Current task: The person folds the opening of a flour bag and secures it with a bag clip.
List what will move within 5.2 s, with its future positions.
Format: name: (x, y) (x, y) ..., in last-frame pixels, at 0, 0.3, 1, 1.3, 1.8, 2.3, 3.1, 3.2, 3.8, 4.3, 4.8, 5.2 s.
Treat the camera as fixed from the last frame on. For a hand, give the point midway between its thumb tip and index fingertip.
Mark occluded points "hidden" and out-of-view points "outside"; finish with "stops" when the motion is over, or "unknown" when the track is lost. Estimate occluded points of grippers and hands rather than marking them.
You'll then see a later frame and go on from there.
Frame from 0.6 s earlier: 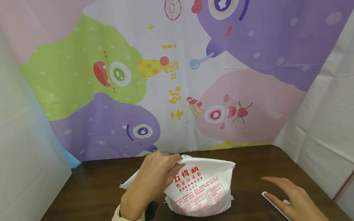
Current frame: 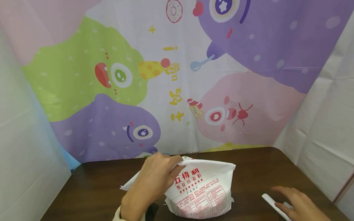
white plastic bag clip: (280, 209) (280, 209) (285, 209) (285, 210) (287, 207) (283, 203) (279, 196) (278, 196) (273, 192) (267, 190) (267, 187) (263, 181)
right hand: (267, 194) (274, 197) (283, 205) (283, 204) (283, 200) (277, 194) (274, 193) (273, 192) (269, 189) (264, 186) (265, 184) (263, 181)

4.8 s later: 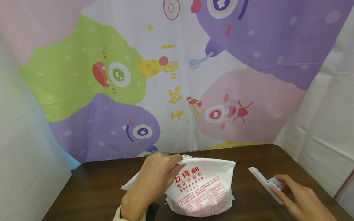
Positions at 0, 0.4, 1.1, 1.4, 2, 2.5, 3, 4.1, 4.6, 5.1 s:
white plastic bag clip: (268, 185) (263, 179) (254, 170) (250, 165) (236, 150) (216, 150) (209, 151) (204, 155) (206, 159) (208, 161)
right hand: (266, 181) (263, 178) (253, 169) (250, 164) (238, 150) (218, 152) (213, 154) (207, 156) (209, 158) (213, 162)

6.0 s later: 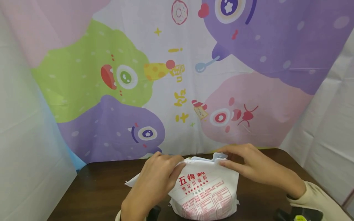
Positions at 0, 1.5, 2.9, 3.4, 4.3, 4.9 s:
left hand: (179, 165) (181, 165) (185, 163) stops
right hand: (213, 158) (211, 163) (210, 167) (210, 168) (207, 164) (208, 162)

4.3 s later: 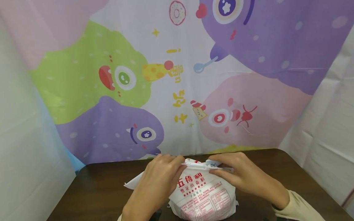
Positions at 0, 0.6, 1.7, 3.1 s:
white flour bag with red print: (200, 191) (202, 190) (198, 181) hidden
white plastic bag clip: (212, 165) (214, 164) (219, 153) hidden
left hand: (182, 165) (184, 163) (180, 146) unknown
right hand: (206, 164) (206, 163) (216, 152) unknown

